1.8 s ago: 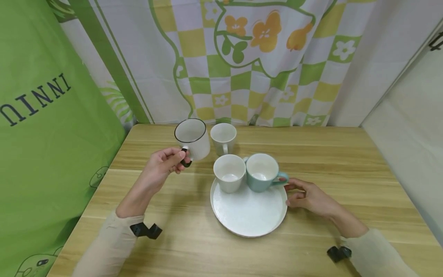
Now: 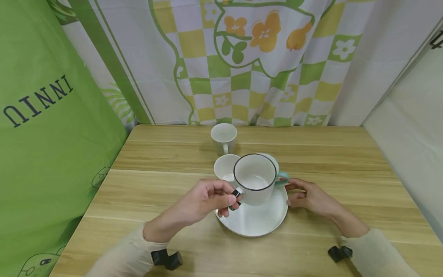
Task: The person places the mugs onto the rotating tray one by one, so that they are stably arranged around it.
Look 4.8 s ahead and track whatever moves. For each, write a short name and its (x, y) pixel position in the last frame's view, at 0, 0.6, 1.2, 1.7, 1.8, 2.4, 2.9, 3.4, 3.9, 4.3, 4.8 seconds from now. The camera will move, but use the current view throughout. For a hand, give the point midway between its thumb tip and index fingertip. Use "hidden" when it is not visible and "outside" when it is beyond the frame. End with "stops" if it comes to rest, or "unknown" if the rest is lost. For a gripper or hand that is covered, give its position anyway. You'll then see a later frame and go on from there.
white mug with black rim and handle: (255, 178) (266, 194) (269, 202) stops
left hand: (238, 199) (249, 210) (252, 216) (254, 217) (254, 217) (257, 218) (253, 218) (258, 222) (262, 225) (256, 216) (248, 207)

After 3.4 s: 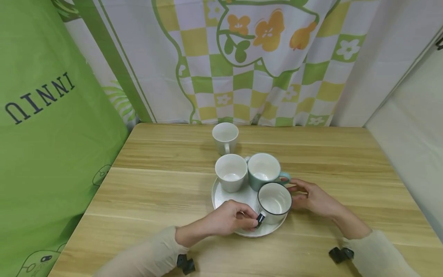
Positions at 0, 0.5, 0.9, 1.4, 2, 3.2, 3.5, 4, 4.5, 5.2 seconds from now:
left hand: (259, 222) (264, 225) (257, 216) (249, 207) (239, 193) (230, 164) (228, 157) (225, 149) (226, 147) (230, 150)

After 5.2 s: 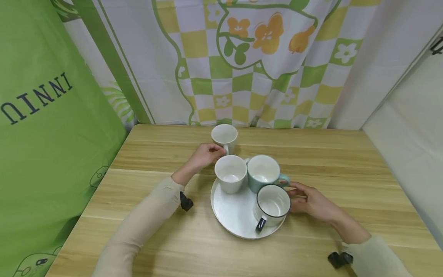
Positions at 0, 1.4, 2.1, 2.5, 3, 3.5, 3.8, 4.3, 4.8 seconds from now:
left hand: (228, 151) (216, 150) (221, 148) (220, 149) (221, 148) (221, 149) (221, 149) (220, 149) (217, 151)

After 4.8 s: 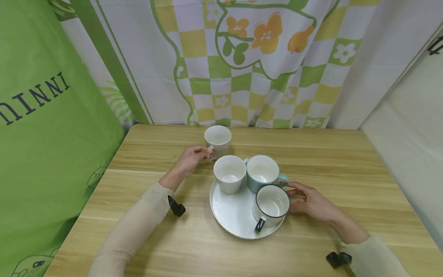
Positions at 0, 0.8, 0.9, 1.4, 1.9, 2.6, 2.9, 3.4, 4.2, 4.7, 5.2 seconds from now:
plain white mug: (218, 142) (210, 140) (209, 140) (207, 140) (203, 140) (202, 147) (208, 154) (219, 169) (232, 189) (236, 197) (236, 200)
left hand: (216, 151) (208, 152) (206, 152) (203, 155) (197, 156) (193, 167) (196, 175) (202, 190) (212, 209) (216, 215) (216, 216)

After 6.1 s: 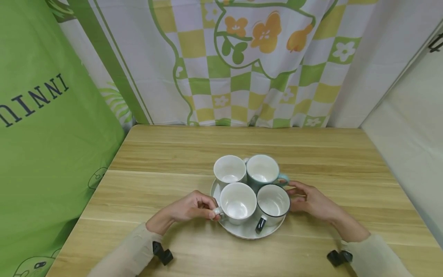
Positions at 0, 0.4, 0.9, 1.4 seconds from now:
left hand: (219, 217) (219, 215) (217, 210) (217, 202)

